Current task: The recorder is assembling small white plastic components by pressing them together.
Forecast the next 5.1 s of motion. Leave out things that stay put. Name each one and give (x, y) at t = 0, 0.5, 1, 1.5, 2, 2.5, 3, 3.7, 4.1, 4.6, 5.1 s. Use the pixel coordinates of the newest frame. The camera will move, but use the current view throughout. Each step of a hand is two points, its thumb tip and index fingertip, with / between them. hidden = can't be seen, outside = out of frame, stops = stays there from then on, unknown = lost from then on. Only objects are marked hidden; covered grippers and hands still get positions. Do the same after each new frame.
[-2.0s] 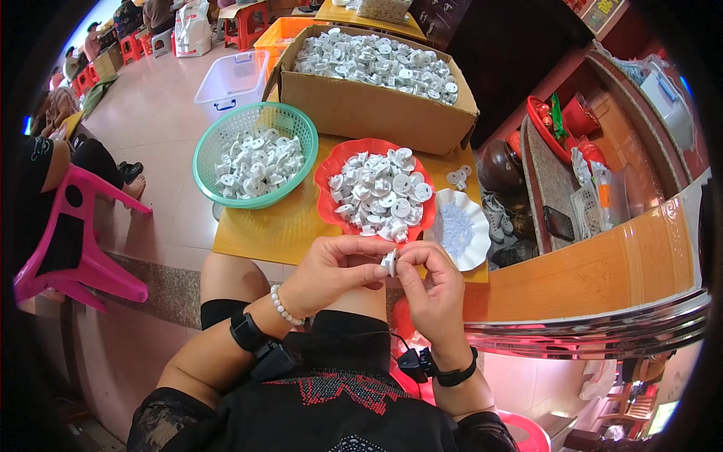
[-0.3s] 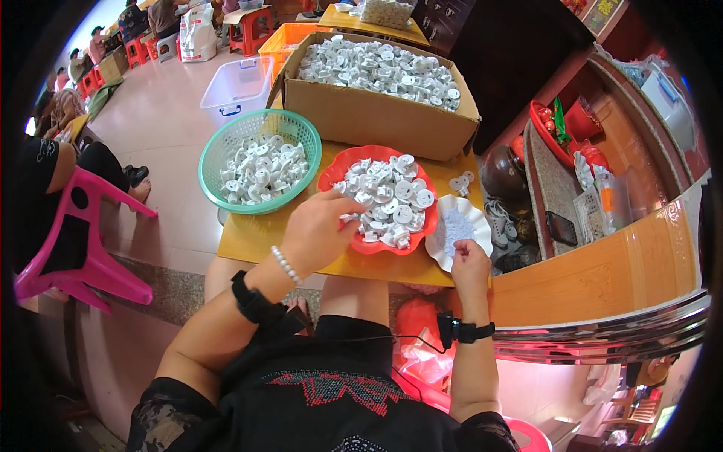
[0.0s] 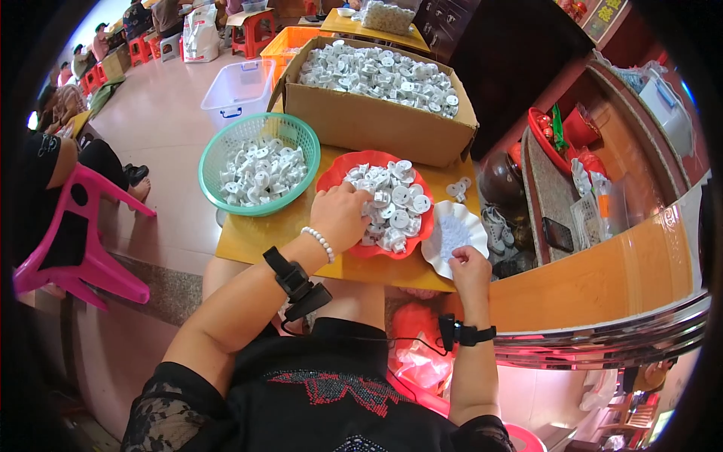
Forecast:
white round plastic component: hidden (385, 235) (394, 250) (394, 255) (397, 259) (400, 263) (402, 265) (403, 269) (405, 272) stops
left hand: (364, 216)/(366, 203) (388, 242)/(396, 230) (388, 263)/(396, 250) (388, 257)/(401, 249) (380, 252)/(401, 245) (384, 260)/(403, 248) (386, 266)/(403, 249) (393, 272)/(406, 254) (395, 276)/(408, 258) stops
right hand: (454, 259)/(455, 254) (442, 247)/(443, 241) (408, 251)/(410, 246) (422, 254)/(415, 245) (423, 258)/(422, 251) (409, 267)/(414, 265) (411, 268)/(414, 268) (413, 272)/(414, 269) (413, 274)/(415, 271) (410, 276)/(413, 275) (408, 275)/(409, 273)

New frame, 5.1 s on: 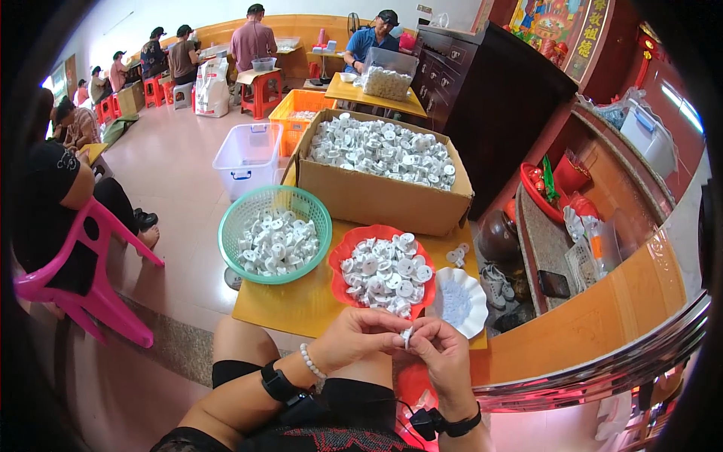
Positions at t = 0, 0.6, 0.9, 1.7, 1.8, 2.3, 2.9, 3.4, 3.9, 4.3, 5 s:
white round plastic component: (407, 337) (268, 243) (269, 243) hidden hidden hidden hidden hidden hidden hidden hidden
white round plastic component: hidden hidden hidden hidden hidden (367, 288) (380, 302) (391, 319) (393, 324) (395, 326) (398, 331)
left hand: (400, 341)/(410, 326) (271, 241)/(273, 233) (274, 244)/(275, 238) (374, 291)/(372, 281) (374, 291)/(371, 283) (364, 290)/(370, 277) (365, 304)/(381, 291) (378, 323)/(390, 305) (381, 332)/(391, 312) (384, 335)/(393, 314) (388, 341)/(397, 318)
right hand: (414, 337)/(415, 336) (462, 310)/(467, 304) (454, 316)/(458, 312) (457, 310)/(456, 306) (455, 311)/(455, 306) (460, 307)/(460, 306) (403, 312)/(405, 306) (402, 325)/(406, 321) (402, 333)/(406, 329) stops

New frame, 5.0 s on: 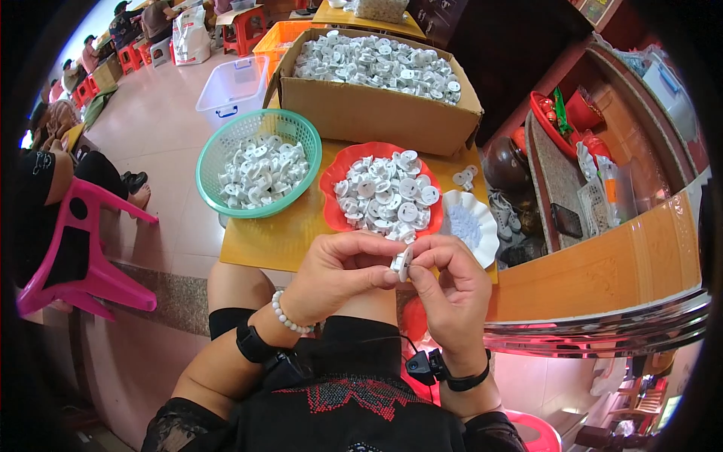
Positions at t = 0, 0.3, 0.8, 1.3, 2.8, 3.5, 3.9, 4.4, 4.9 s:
left hand: (391, 277)/(401, 248) (389, 278)/(399, 250) (245, 150)/(245, 128) (323, 241)/(325, 240) (313, 239)/(317, 235) (315, 239)/(318, 235) (319, 252)/(321, 246) (301, 264)/(303, 261) (297, 263)/(299, 255)
right hand: (412, 267)/(416, 263) (409, 267)/(413, 259) (402, 307)/(401, 309) (379, 296)/(381, 297) (375, 326)/(368, 317) (368, 312)/(368, 307) (378, 279)/(373, 276) (334, 273)/(331, 271) (312, 290)/(309, 287)

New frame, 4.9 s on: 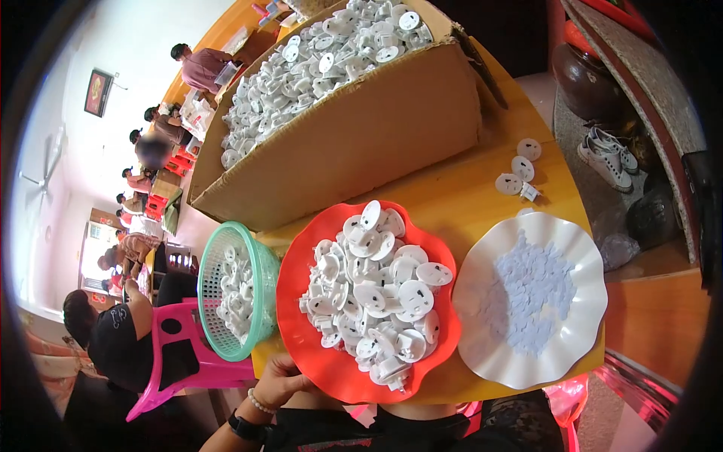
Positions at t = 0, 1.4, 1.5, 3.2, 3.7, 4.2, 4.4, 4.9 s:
white round plastic component: hidden hidden hidden outside (302, 439) (306, 434) (301, 435) outside
left hand: (313, 377)/(318, 364) (321, 368)/(330, 358) (323, 367)/(332, 357) outside/(298, 443) (282, 434)/(300, 423) (282, 429)/(305, 416) (277, 431)/(300, 415) (272, 446)/(305, 436)
right hand: (402, 341)/(401, 337) (430, 355)/(432, 348) (435, 352)/(437, 344) (443, 424)/(459, 398) (553, 306)/(559, 303) (560, 298)/(560, 282) (556, 300)/(555, 290) (545, 340)/(550, 328)

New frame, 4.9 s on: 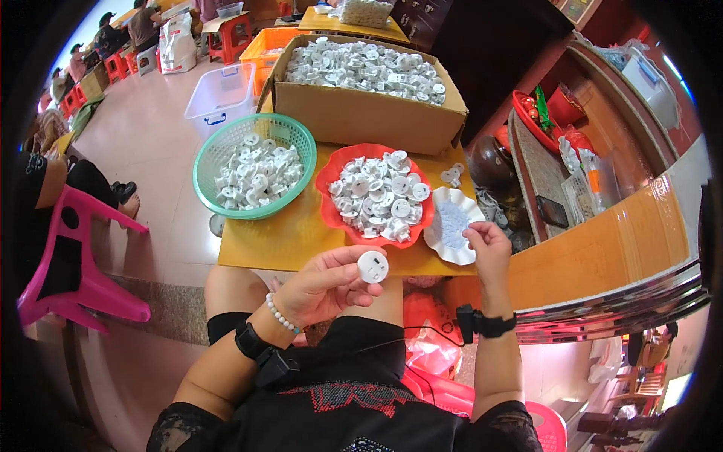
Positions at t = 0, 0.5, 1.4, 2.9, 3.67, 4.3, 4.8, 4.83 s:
white round plastic component: (372, 267) (377, 278) (380, 283) (354, 238) hidden hidden hidden hidden
white round plastic component: hidden hidden hidden hidden hidden (375, 221) (384, 253) (387, 256)
left hand: (348, 262)/(375, 249) (355, 263)/(381, 264) (364, 268)/(382, 273) (338, 234)/(348, 229) (398, 219)/(406, 201) (372, 220)/(380, 210) (379, 269)/(388, 238) (383, 272)/(390, 239)
right hand: (466, 233)/(467, 228) (387, 281)/(392, 272) (391, 283)/(394, 280) (408, 254)/(410, 251) (451, 238)/(454, 238) (463, 232)/(460, 227) (455, 236)/(451, 228) (451, 241)/(448, 232)

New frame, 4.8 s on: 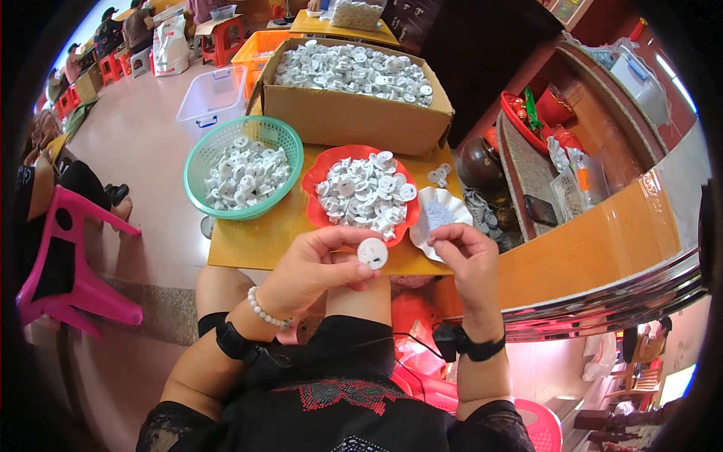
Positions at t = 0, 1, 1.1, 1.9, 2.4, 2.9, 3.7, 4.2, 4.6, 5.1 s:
white round plastic component: (372, 253) (369, 257) (369, 257) (369, 260) (257, 168) hidden hidden hidden hidden hidden
white round plastic component: hidden hidden hidden hidden hidden hidden (352, 186) (364, 237) (381, 266) (377, 268)
left hand: (368, 270)/(376, 237) (369, 280)/(366, 242) (369, 279)/(365, 241) (369, 279)/(368, 246) (260, 186)/(254, 161) (383, 206)/(393, 181) (357, 186)/(350, 183) (359, 250)/(371, 225) (379, 284)/(382, 252) (375, 286)/(375, 256)
right hand: (438, 239)/(434, 230) (396, 257)/(396, 253) (387, 259)/(390, 254) (380, 264)/(383, 259) (435, 229)/(435, 226) (443, 237)/(445, 234) (445, 229)/(445, 228) (449, 226)/(448, 225) (394, 262)/(397, 256) (392, 269)/(396, 264)

